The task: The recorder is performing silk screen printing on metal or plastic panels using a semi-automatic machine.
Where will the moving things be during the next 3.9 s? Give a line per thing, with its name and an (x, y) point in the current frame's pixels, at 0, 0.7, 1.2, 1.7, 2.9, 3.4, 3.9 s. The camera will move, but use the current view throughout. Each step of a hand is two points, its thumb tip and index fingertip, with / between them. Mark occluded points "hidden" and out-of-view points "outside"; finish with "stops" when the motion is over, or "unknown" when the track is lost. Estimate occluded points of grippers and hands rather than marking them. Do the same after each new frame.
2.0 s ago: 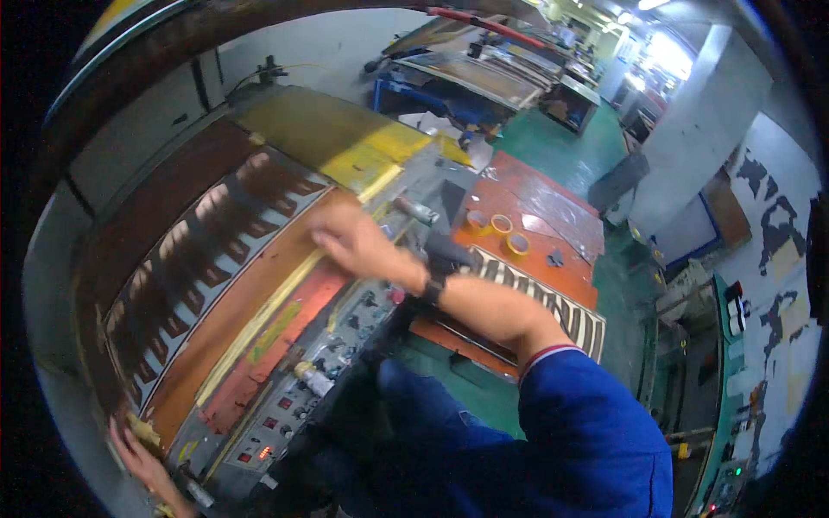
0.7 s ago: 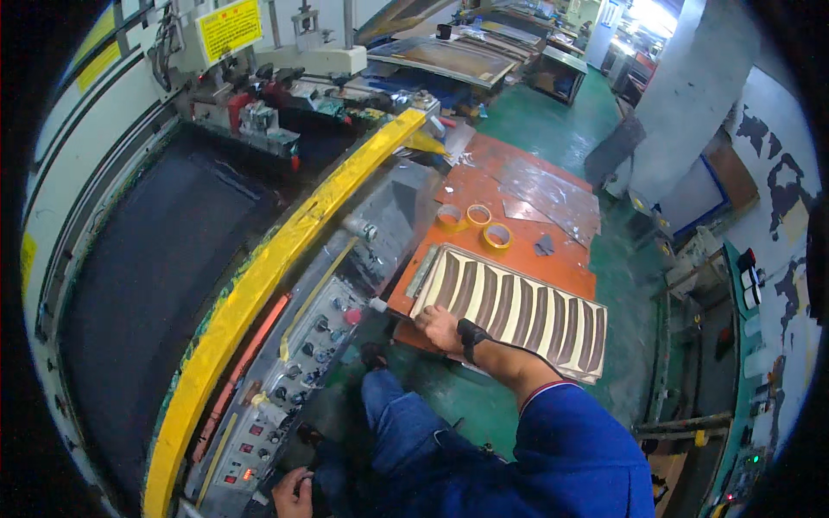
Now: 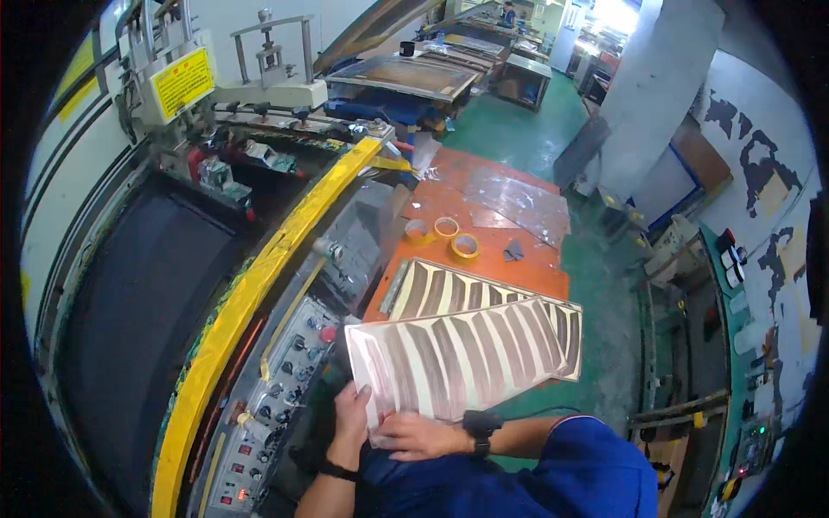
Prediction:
stripe-patterned plastic panel: (460, 359) (302, 430) (310, 452) (319, 441) (316, 444) (316, 445) (324, 439)
left hand: (367, 389)/(371, 380) outside outside outside unknown
right hand: (398, 455)/(381, 444) (447, 331)/(432, 326) (401, 366)/(394, 348) (401, 369)/(396, 351) (400, 371)/(398, 352) stops

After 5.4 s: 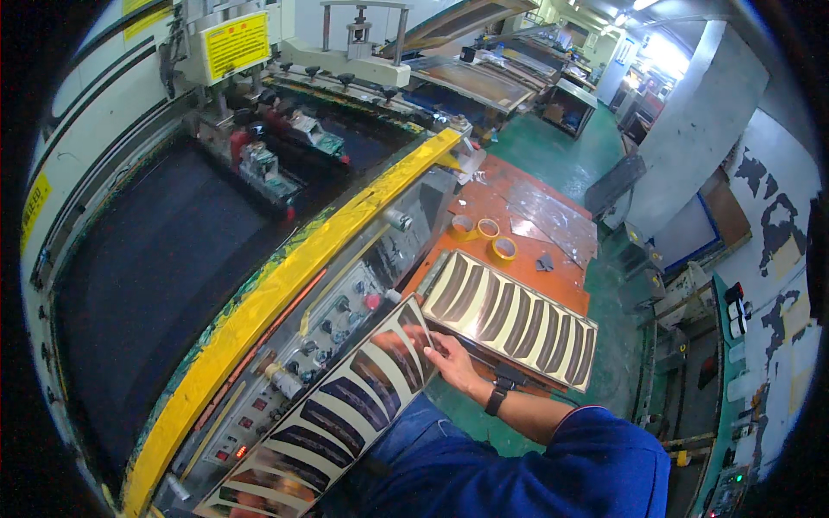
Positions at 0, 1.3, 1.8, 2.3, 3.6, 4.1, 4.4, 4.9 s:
stripe-patterned plastic panel: (337, 417) (321, 416) (441, 112) (432, 121) (137, 280) (175, 269) (179, 266) (182, 268)
left hand: outside/(237, 506) outside/(215, 511) (110, 418)/(115, 414) (104, 370)/(105, 370) unknown
right hand: (428, 350)/(429, 334) (451, 306)/(449, 314) (595, 165)/(585, 162) (589, 152)/(591, 141) (306, 126)/(302, 136) (322, 131)/(322, 137) (323, 134)/(323, 139) (309, 138)/(308, 142)

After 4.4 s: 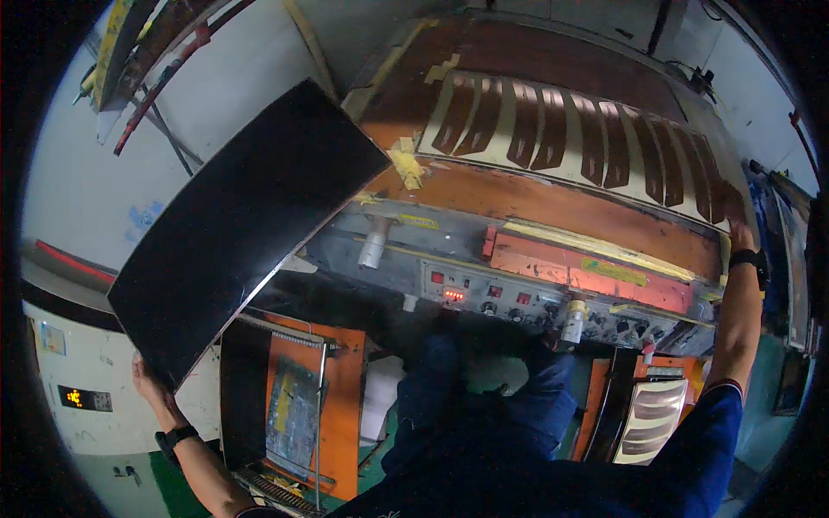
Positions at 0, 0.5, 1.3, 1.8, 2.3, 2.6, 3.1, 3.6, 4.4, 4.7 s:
stripe-patterned panel with black-printed back: (241, 225) (243, 221) (238, 226) (208, 255) (220, 337) (198, 450) (210, 415) (219, 410) (225, 390) (228, 380)
left hand: (139, 355)/(142, 344) (140, 353)/(144, 343) (144, 361)/(148, 351) (154, 391)/(153, 384) (159, 439)/(163, 419) (155, 511)/(137, 490) (226, 492)/(219, 488) (237, 487)/(232, 481) (244, 484)/(238, 480) (232, 497)/(221, 496)
right hand: (734, 201)/(728, 201) (724, 189)/(719, 188) (722, 181)/(726, 172) (363, 97)/(359, 112) (375, 133)/(341, 164) (330, 223)/(314, 272) (216, 298)/(214, 285) (231, 320)/(213, 307) (238, 309)/(220, 303) (245, 303)/(237, 287)

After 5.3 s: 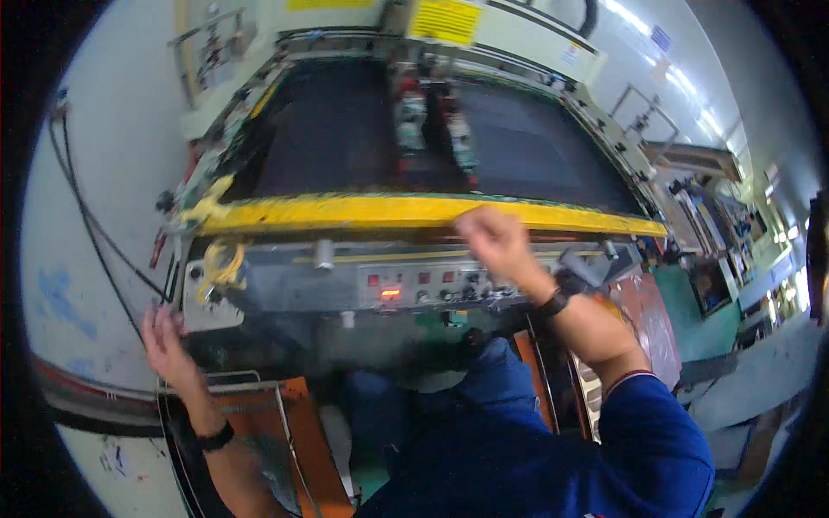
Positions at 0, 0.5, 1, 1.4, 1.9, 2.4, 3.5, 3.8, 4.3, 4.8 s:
left hand: (162, 318)/(153, 303) (263, 165)/(261, 160) (289, 148)/(291, 147) (295, 144)/(298, 143) (290, 147)/(293, 147) (254, 145)/(257, 148) (283, 149)/(284, 146) (281, 150)/(282, 147) (285, 151)/(287, 148) (326, 168)/(329, 160)
right hand: (464, 227)/(460, 225) (576, 187)/(574, 195) (574, 187)/(573, 194) (579, 185)/(576, 192) (578, 186)/(576, 193) (579, 178)/(578, 191) (551, 240)/(553, 225) (552, 239)/(553, 223) (552, 241)/(552, 225) (565, 247)/(564, 232)

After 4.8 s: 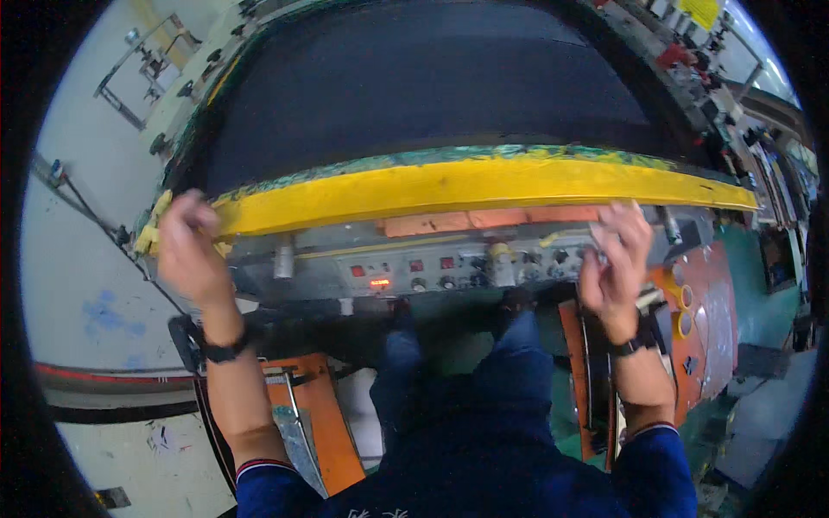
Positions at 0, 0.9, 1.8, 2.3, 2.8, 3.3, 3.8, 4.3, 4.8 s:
stripe-patterned plastic panel: hidden (454, 101) (432, 62) (452, 81) (471, 87) (465, 90) (465, 92) (457, 104) (457, 104)
left hand: (193, 220)/(204, 199) (294, 95)/(298, 96) (170, 148)/(182, 142) (257, 116)/(261, 97) (296, 124)/(299, 99) (298, 126)/(301, 98) (302, 143)/(297, 122) (303, 142)/(299, 123) (374, 300)/(380, 288)
right hand: (592, 252)/(586, 233) (651, 205)/(649, 186) (689, 86)/(671, 70) (655, 79)/(645, 76) (648, 85)/(643, 78) (644, 87)/(642, 83) (647, 94)/(641, 93) (644, 123)/(641, 117) (611, 262)/(609, 257)

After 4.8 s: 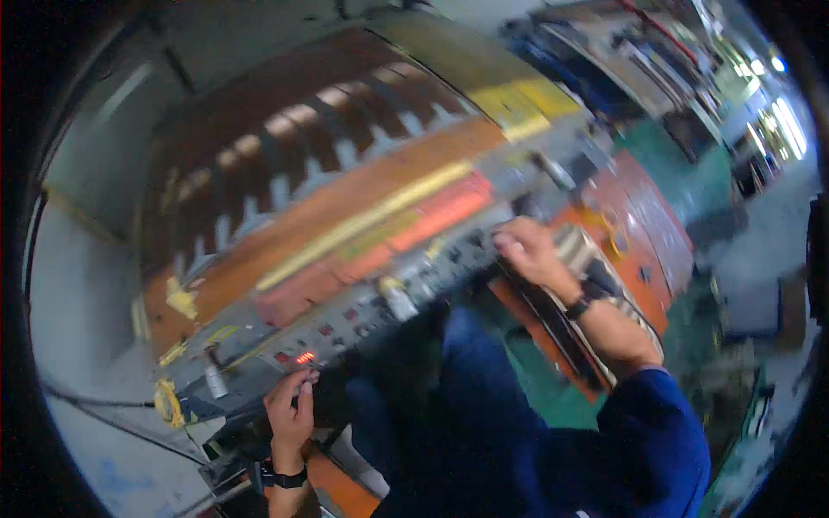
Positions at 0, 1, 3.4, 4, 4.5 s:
stripe-patterned plastic panel: (609, 291) (604, 303) (438, 332) (443, 310) (451, 331)
left hand: (304, 383)/(304, 370) (378, 386)/(380, 372) (270, 419)/(274, 403) (275, 399)/(281, 380) (251, 412)/(259, 391)
right hand: (505, 240)/(502, 236) (538, 289)/(529, 271) (585, 260)/(572, 257) (577, 266)/(575, 246) (553, 282)/(544, 280)

